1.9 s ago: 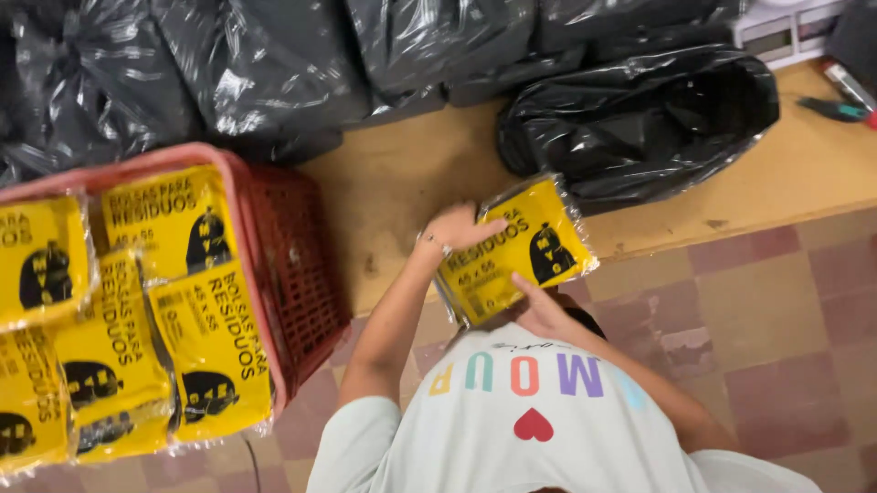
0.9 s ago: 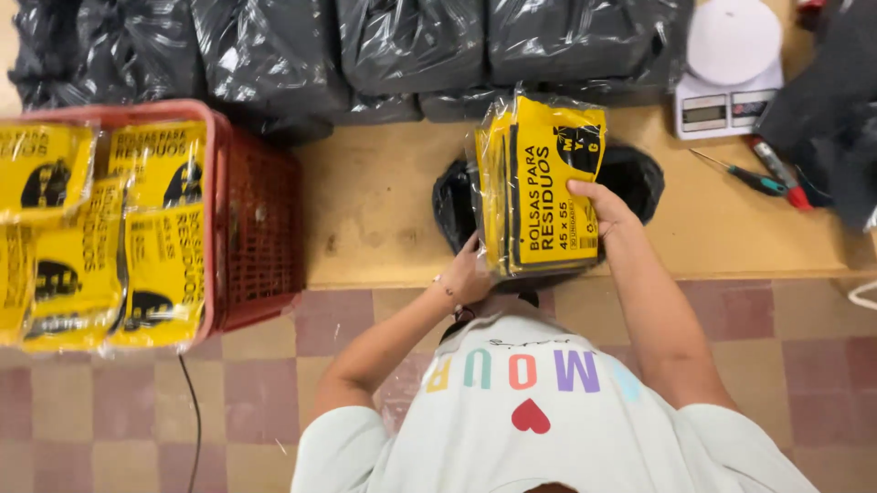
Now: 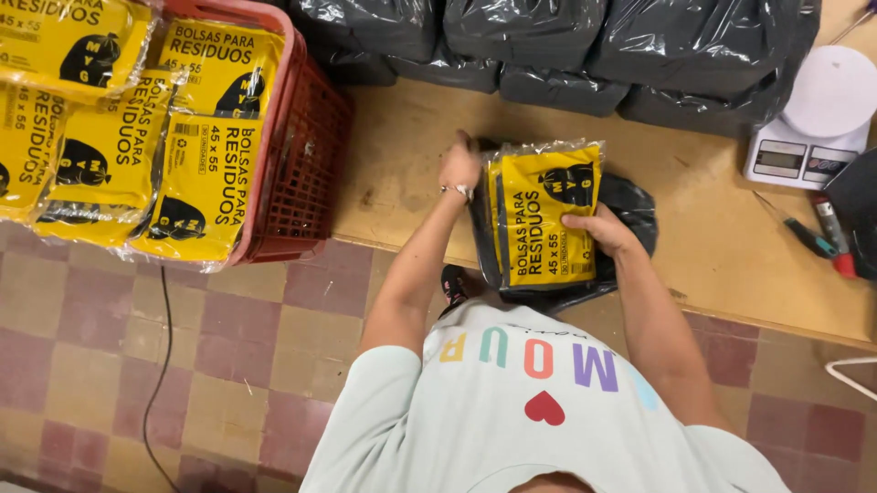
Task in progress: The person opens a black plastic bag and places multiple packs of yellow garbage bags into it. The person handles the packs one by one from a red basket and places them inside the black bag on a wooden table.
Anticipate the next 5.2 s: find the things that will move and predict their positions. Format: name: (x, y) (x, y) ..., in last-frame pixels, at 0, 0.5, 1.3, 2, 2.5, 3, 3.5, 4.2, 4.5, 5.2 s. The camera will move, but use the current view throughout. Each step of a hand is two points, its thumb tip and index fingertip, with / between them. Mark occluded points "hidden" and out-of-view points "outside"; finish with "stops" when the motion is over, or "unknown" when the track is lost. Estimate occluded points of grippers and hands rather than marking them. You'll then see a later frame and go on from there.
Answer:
open black plastic bag: (565, 230) (544, 198) (535, 197) (622, 172) (598, 169) stops
stack of yellow garbage bag packs: (545, 216) (542, 192) (499, 178) (549, 150) (558, 167) stops
bunch of yellow garbage bag packs: (71, 41) (71, 41) (71, 41) (71, 41) (71, 41) (57, 52) (75, 34) (317, 162) (422, 217) (415, 216)
left hand: (480, 146)/(470, 141) (486, 225)/(467, 220) (549, 227)/(551, 217) (583, 202)/(585, 194) (482, 201)/(482, 191) (104, 111)/(58, 80) (84, 56)/(79, 61) (251, 218)/(252, 187) (400, 266)/(413, 244) (376, 214)/(350, 209)
right hand: (553, 222)/(561, 200) (546, 195)/(560, 186) (596, 212)/(595, 201) (697, 199)/(703, 195) (604, 209)/(606, 193) (362, 240)/(359, 231) (345, 235)/(339, 230) (305, 141)/(276, 142) (422, 173)/(409, 178) (455, 231)/(466, 232)

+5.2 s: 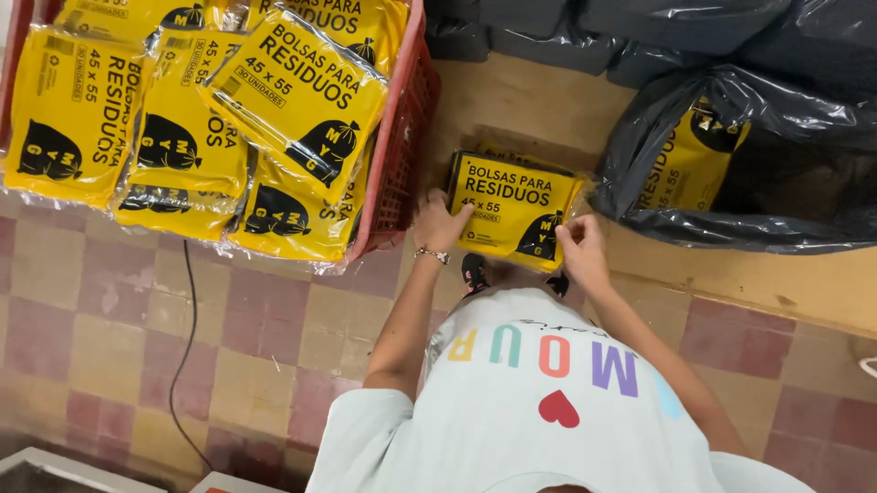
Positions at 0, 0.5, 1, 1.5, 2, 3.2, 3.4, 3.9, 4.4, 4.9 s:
bunch of yellow garbage bag packs: (515, 210) (505, 222) (500, 234) (495, 238) (529, 224) (512, 199) (510, 210) stops
yellow garbage bag pack: (295, 99) (295, 99) (295, 99) (295, 99) (295, 99) (295, 99) (302, 104) (302, 91) (365, 221) (383, 209)
yellow garbage bag pack: (144, 16) (144, 16) (144, 16) (144, 16) (144, 16) (144, 16) (144, 16) (144, 16) (144, 16) outside
left hand: (475, 206)/(441, 198) (473, 224)/(443, 210) (459, 241)/(451, 222) (462, 254)/(453, 227) (490, 202)/(489, 194) (369, 213)/(376, 197) (308, 170)/(308, 171) (336, 147)/(337, 146) (317, 141)/(333, 117) (211, 40)/(211, 38)
right hand: (558, 227)/(569, 228) (530, 250)/(541, 250) (549, 246)/(570, 214) (538, 234)/(548, 235) (596, 218)/(590, 221) (557, 211)/(587, 188) (503, 225)/(499, 206) (394, 183)/(379, 181) (395, 199)/(401, 160) (446, 209)/(446, 188)

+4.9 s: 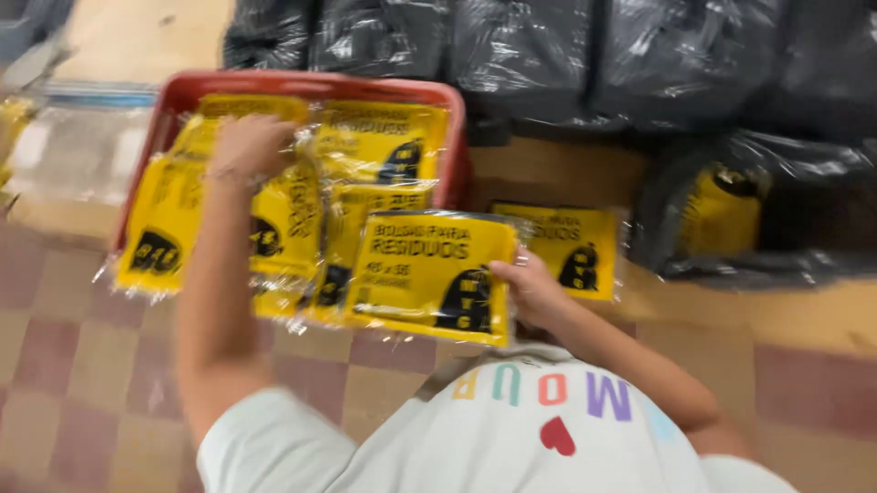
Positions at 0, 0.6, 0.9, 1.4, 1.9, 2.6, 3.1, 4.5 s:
bunch of yellow garbage bag packs: (565, 249) (565, 249) (565, 249) (565, 249) (565, 249) (567, 238) (600, 261) outside
yellow garbage bag pack: (432, 274) (427, 316) (432, 277) (640, 290) (564, 249) hidden hidden hidden
yellow garbage bag pack: (247, 126) (400, 247) (427, 258) (618, 256) (566, 244) hidden hidden hidden
left hand: (291, 152)/(290, 150) (338, 224)/(326, 192) (388, 250)/(375, 229) (558, 290)/(565, 262) (513, 243)/(494, 233) (509, 237)/(480, 211) (578, 228)/(536, 232) (872, 266)/(787, 277)
right hand: (489, 268)/(486, 250) (505, 235)/(483, 249) (473, 246)/(473, 257) (639, 236)/(656, 269) (628, 250)/(615, 236) (591, 286)/(614, 269) (562, 286)/(545, 305) (839, 249)/(822, 241)

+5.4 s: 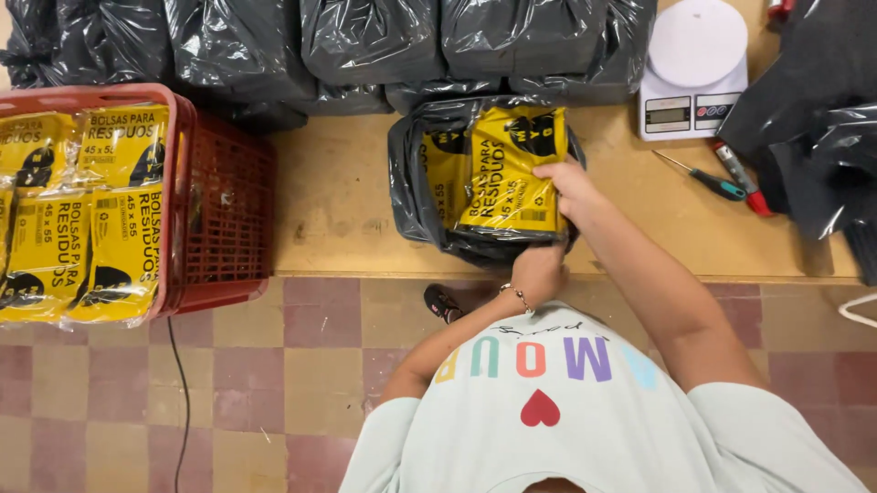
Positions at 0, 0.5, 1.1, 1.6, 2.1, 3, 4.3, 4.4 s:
open black plastic bag: (480, 185) (477, 201) (474, 194) (501, 197) (483, 205) (493, 180) (502, 181) (502, 181)
bunch of yellow garbage bag packs: (514, 171) (517, 194) (517, 194) (506, 206) (516, 203) (528, 161) stops
left hand: (562, 267)/(558, 260) (532, 285)/(532, 270) (524, 264)/(523, 249) (520, 215)/(519, 191) (510, 222)/(499, 183) (402, 206)/(375, 205) (3, 234)/outside (9, 233)/outside
right hand: (523, 172)/(538, 153) (555, 178)/(572, 160) (554, 123)/(548, 119) (565, 127)/(562, 122) (548, 296)/(526, 240) (592, 172)/(607, 168) (95, 306)/(97, 303) (95, 302)/(90, 307)

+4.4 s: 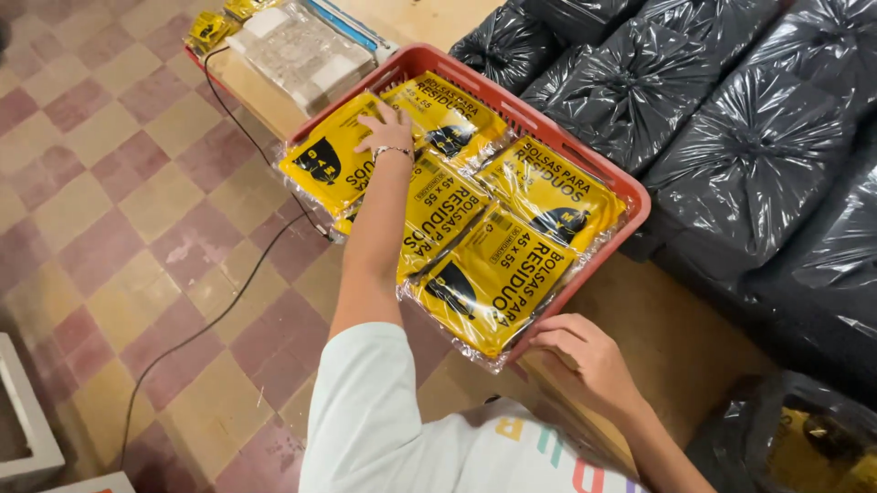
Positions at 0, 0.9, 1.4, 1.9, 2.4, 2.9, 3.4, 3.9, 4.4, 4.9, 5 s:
bunch of yellow garbage bag packs: (336, 151) (457, 151) (687, 388) (639, 356) (622, 352) (619, 358) (650, 354) (640, 363) (655, 357) (659, 348) (659, 348)
left hand: (400, 162)/(403, 109) (438, 132)/(436, 90) (690, 458)/(716, 460) (583, 382)/(592, 368) (585, 354)/(563, 352) (602, 364)/(574, 356) (587, 359)/(582, 350) (612, 378)/(575, 355) (619, 376)/(591, 338) (476, 208)/(499, 202) (472, 206)/(493, 193)
right hand: (544, 348)/(531, 345) (590, 305)/(540, 309) (753, 365)/(693, 345) (658, 389)/(665, 388) (665, 339)/(694, 326) (656, 358)/(677, 344) (704, 352)/(712, 348) (692, 348)/(699, 340) (703, 350)/(707, 338) (599, 290)/(606, 275) (544, 281)/(565, 257)

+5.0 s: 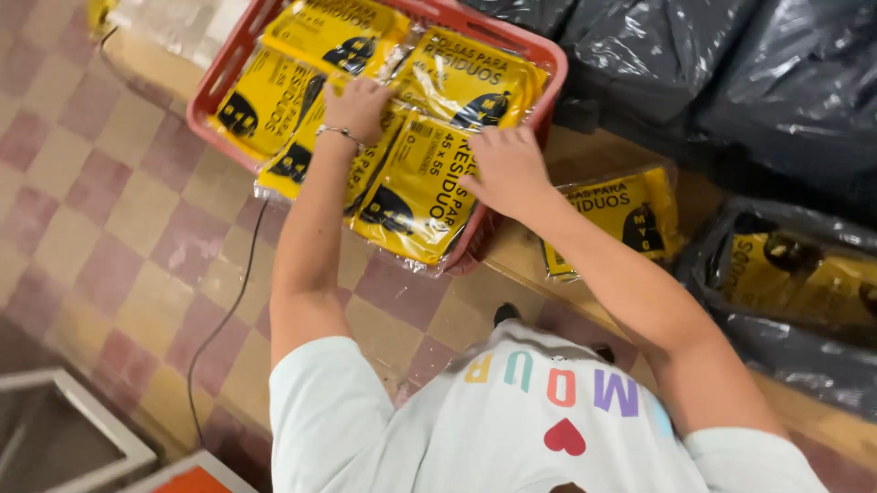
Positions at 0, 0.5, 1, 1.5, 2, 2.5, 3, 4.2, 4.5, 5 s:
bunch of yellow garbage bag packs: (329, 144) (324, 134) (403, 135) (448, 166) (652, 219) (644, 224) (621, 215) (611, 212) stops
left hand: (380, 124)/(398, 104) (314, 97)/(334, 92) (416, 135)/(425, 108) (432, 153)/(437, 141) (571, 226)/(532, 196) (585, 257)/(587, 251) (583, 228)/(556, 222) (565, 241)/(546, 232) (569, 242)/(543, 227) (566, 247)/(550, 233)
right hand: (462, 180)/(478, 149) (458, 156)/(469, 145) (456, 136)/(449, 108) (542, 185)/(550, 134) (761, 242)/(751, 244) (718, 186)/(715, 205) (696, 195)/(695, 189) (653, 187)/(676, 184) (655, 188)/(674, 189) (649, 196)/(658, 195)

